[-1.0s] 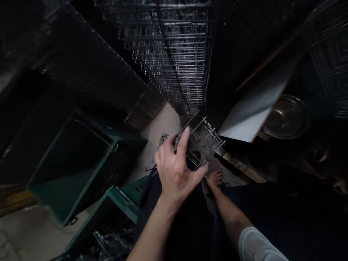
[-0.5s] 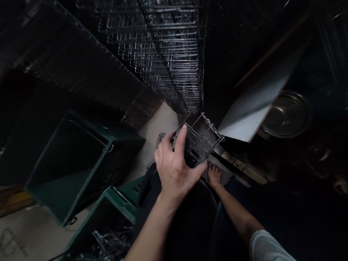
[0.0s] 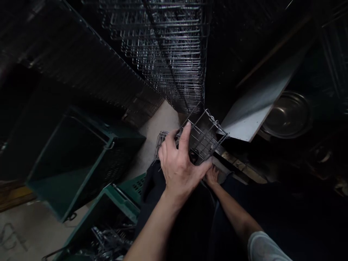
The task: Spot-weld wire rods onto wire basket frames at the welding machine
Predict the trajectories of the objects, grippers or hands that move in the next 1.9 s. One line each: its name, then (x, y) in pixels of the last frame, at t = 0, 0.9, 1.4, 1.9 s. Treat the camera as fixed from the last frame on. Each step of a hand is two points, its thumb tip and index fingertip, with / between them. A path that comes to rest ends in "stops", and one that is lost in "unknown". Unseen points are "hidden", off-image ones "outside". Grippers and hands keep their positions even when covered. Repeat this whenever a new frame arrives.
wire basket frame: (199, 139) (216, 146) hidden hidden
left hand: (208, 155)/(189, 124) (223, 163)/(213, 135) unknown
right hand: (204, 177)/(208, 163) (242, 202)/(242, 193) unknown

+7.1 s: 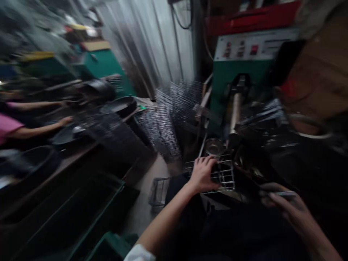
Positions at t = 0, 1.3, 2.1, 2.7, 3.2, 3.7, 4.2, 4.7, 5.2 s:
wire basket frame: (214, 174) (214, 166) (216, 162) (217, 160) (218, 155) (218, 151) (213, 151) (212, 152) (241, 168)
bunch of short wire rods: (283, 194) (237, 185) (238, 176) (239, 167) (240, 161) (239, 157) (255, 173) (258, 187) (235, 178)
left hand: (220, 187)/(219, 163) (213, 177)/(216, 161) (213, 169)/(217, 153) (216, 163)/(217, 148) (217, 157)/(218, 143) (218, 152)/(219, 138) (199, 158)/(194, 138) (200, 159)/(196, 143) (221, 178)/(219, 152)
right hand: (269, 189)/(261, 185) (234, 182)/(231, 172) (233, 171)/(228, 164) (234, 162)/(230, 158) (234, 155)/(233, 157) (233, 152)/(231, 154) (251, 175)/(253, 176) (250, 185)/(250, 187) (233, 177)/(227, 177)

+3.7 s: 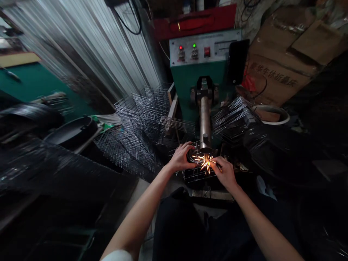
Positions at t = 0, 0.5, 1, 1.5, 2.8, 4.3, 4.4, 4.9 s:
wire basket frame: (196, 164) (192, 163) (191, 165) (221, 180) (225, 172) (215, 163) stops
bunch of short wire rods: (217, 166) (237, 179) (242, 198) (216, 199) (218, 186) (217, 168) stops
left hand: (196, 165)/(195, 149) (178, 176)/(169, 153) (178, 179)/(171, 160) (205, 195)/(198, 164) (214, 186)/(203, 157) (209, 167)/(197, 144) (209, 166)/(198, 143) (203, 160)/(199, 146)
right hand: (211, 162)/(210, 164) (233, 183)/(236, 181) (233, 200)/(234, 199) (214, 199)/(208, 200) (217, 185)/(207, 182) (213, 163)/(210, 165) (213, 162)/(210, 165) (215, 162)/(211, 163)

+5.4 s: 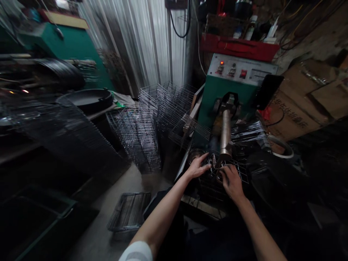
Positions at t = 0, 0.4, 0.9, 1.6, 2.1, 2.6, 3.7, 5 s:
wire basket frame: (222, 173) (218, 174) (216, 175) (215, 176) (214, 176) (215, 177) (214, 176) (217, 172)
bunch of short wire rods: (225, 177) (226, 174) (226, 173) (225, 174) (225, 172) (227, 170) (226, 174) (231, 179)
left hand: (212, 165)/(210, 153) (214, 174)/(208, 154) (214, 174)/(208, 157) (214, 174)/(207, 160) (213, 173)/(207, 158) (215, 177)/(207, 165) (213, 173)/(208, 158) (213, 176)/(207, 152)
right hand: (222, 172)/(219, 172) (219, 172)/(219, 174) (220, 171)/(220, 167) (220, 172)/(217, 164) (219, 171)/(217, 167) (221, 167)/(222, 169) (221, 171)/(219, 171) (226, 174)/(223, 173)

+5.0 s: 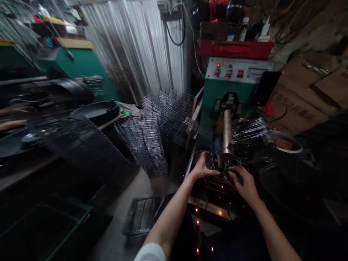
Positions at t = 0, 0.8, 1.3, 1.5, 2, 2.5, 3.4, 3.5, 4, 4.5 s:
wire basket frame: (223, 171) (232, 169) (228, 170) (226, 170) (215, 174) (223, 207) (233, 195) (235, 194) (239, 188) (239, 188)
bunch of short wire rods: (237, 176) (245, 230) (240, 222) (243, 222) (248, 221) (222, 179) (239, 214) (234, 209) (230, 195) (230, 197)
right hand: (231, 172)/(229, 172) (235, 225)/(232, 222) (235, 224)/(233, 223) (238, 223)/(239, 226) (246, 219)/(246, 219) (216, 195)/(215, 181) (230, 210)/(225, 209) (227, 207)/(221, 202) (235, 201)/(222, 190) (232, 200)/(221, 192)

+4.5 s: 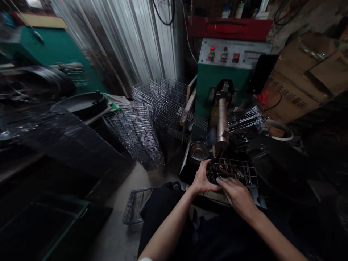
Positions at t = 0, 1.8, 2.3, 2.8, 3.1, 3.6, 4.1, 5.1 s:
wire basket frame: (232, 176) (228, 163) (227, 164) (224, 160) (224, 159) (224, 161) (222, 160) (200, 170)
bunch of short wire rods: (224, 184) (224, 170) (224, 168) (240, 172) (245, 176) (246, 179) (242, 178) (226, 206)
right hand: (226, 187)/(216, 180) (220, 166)/(218, 167) (220, 165)/(218, 167) (231, 168)/(229, 166) (236, 172)/(234, 172) (238, 176)/(237, 174) (236, 177)/(237, 175) (224, 210)/(214, 198)

